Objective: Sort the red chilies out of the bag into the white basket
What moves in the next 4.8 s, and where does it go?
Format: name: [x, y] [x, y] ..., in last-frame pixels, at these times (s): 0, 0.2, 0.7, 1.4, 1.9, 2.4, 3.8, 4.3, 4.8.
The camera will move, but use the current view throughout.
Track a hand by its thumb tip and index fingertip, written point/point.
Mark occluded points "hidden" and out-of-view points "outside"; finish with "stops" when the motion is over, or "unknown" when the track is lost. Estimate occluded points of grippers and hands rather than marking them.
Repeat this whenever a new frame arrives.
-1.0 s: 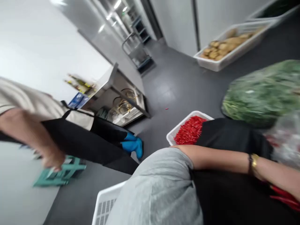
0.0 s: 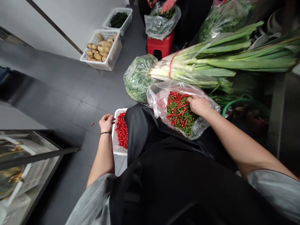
handful of red chilies: hidden hidden hidden [168, 114] [178, 118] [166, 115] [167, 117] [161, 114] [171, 120]
left hand: [116, 112]/[116, 113] [137, 111]/[138, 109] [184, 127]/[178, 129] [176, 113]/[174, 117] [186, 122]/[185, 122] [171, 113]/[169, 113] [170, 109]/[172, 114] [168, 109]/[166, 110] [180, 119]/[175, 124]
right hand: [190, 104]/[188, 102] [192, 107]/[192, 106] [178, 125]/[183, 133] [186, 111]/[186, 111] [191, 116]/[190, 119] [181, 119]/[179, 118] [183, 121]/[177, 113] [185, 112]/[183, 106] [180, 119]/[176, 115]

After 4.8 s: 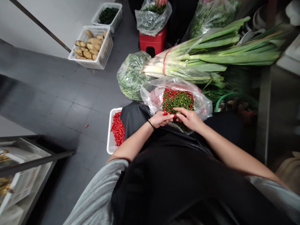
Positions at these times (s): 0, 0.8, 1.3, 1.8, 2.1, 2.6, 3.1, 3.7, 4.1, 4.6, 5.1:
handful of red chilies: [167, 116] [161, 116] [163, 112] [163, 112] [162, 110] [159, 111] [156, 112] [166, 120] [161, 110] [161, 113] [159, 115]
left hand: [177, 115]/[172, 120] [165, 116]/[168, 119] [173, 111]/[167, 113] [173, 110]/[168, 111] [171, 106]/[165, 110] [168, 109]/[163, 112] [167, 108]/[160, 110] [170, 123]/[166, 120] [172, 106]/[164, 109] [170, 110]/[164, 113] [163, 115]/[164, 117]
right hand: [176, 115]/[172, 111] [176, 117]/[178, 116] [179, 114]/[179, 114] [173, 114]/[175, 114] [170, 115]/[173, 116] [171, 130]/[177, 134] [170, 111]/[171, 112] [175, 110]/[175, 108] [170, 113]/[171, 116] [168, 129]/[173, 132] [170, 118]/[167, 115]

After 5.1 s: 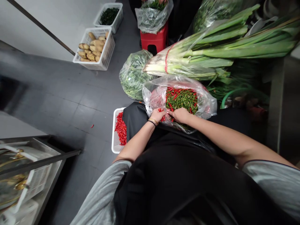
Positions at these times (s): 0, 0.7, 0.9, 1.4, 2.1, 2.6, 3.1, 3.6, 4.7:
handful of red chilies: [162, 114] [161, 112] [162, 113] [168, 117] [161, 114] [166, 112] [160, 112] [170, 115] [168, 119]
left hand: [166, 114]/[167, 115] [170, 108]/[164, 110] [172, 109]/[167, 110] [178, 118]/[174, 120] [167, 106]/[168, 109] [176, 108]/[171, 110] [166, 104]/[162, 108] [180, 114]/[175, 115] [178, 121]/[174, 120]
right hand: [173, 117]/[170, 114] [187, 104]/[190, 103] [186, 101]/[189, 102] [174, 115]/[176, 116] [181, 113]/[183, 112] [173, 116]/[176, 120] [178, 118]/[178, 115] [177, 109]/[177, 110] [176, 115]/[177, 121]

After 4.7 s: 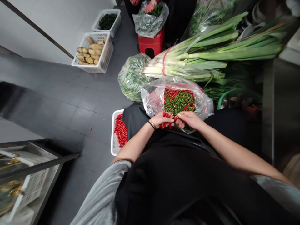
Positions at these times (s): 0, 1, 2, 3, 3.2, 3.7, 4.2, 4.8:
handful of red chilies: [166, 119] [167, 118] [161, 116] [159, 113] [163, 112] [162, 113] [167, 113] [112, 114]
left hand: [176, 121]/[172, 121] [176, 117]/[170, 120] [169, 111]/[166, 114] [166, 110]/[165, 112] [171, 109]/[169, 111] [170, 111]/[168, 112] [175, 114]/[171, 110] [121, 113]/[117, 112]
right hand: [173, 116]/[175, 122] [172, 111]/[178, 113] [167, 96]/[170, 90] [174, 98]/[177, 97] [174, 102]/[178, 103] [178, 115]/[178, 115] [178, 108]/[180, 114] [176, 111]/[178, 112]

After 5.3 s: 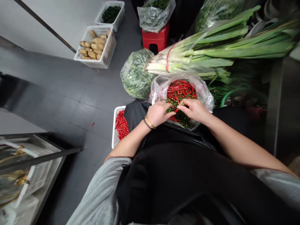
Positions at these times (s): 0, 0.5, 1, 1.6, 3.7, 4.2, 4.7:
few red chilies: hidden [172, 113] [177, 117] [163, 111] hidden hidden hidden
left hand: [174, 113]/[171, 110] [176, 111]/[174, 111] [182, 119]/[178, 119] [174, 111]/[168, 112] [134, 127]/[136, 125] [131, 144]/[133, 140] [122, 119]/[125, 116]
right hand: [178, 106]/[180, 109] [177, 114]/[180, 115] [181, 118]/[186, 121] [173, 111]/[174, 113] unknown

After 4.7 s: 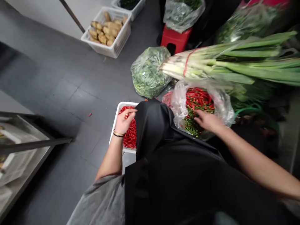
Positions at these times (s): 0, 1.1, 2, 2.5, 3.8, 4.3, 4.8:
handful of red chilies: hidden [183, 116] [177, 109] [181, 110] [182, 115] [186, 118] [184, 113]
left hand: [134, 116]/[136, 114] [190, 112]/[187, 115] [187, 107]/[180, 111] [188, 111]/[183, 112] [190, 113]/[188, 115] [196, 118]/[190, 120] [194, 113]/[190, 115]

